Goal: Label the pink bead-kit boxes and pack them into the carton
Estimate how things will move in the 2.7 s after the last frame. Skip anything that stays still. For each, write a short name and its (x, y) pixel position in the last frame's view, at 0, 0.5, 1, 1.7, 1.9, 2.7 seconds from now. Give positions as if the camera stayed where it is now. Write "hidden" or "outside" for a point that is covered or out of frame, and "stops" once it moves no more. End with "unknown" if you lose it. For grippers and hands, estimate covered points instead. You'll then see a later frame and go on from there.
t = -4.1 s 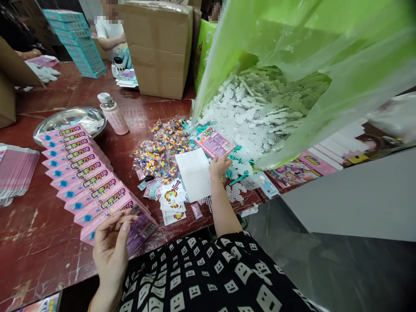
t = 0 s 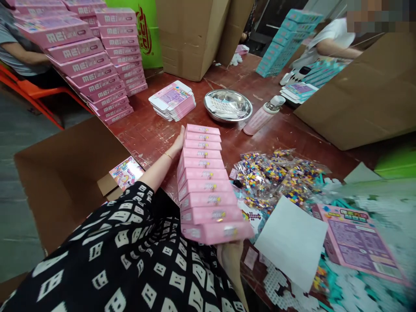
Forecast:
row of pink bead-kit boxes: hidden (185, 155) (192, 145) (191, 118) (178, 93) (30, 123)

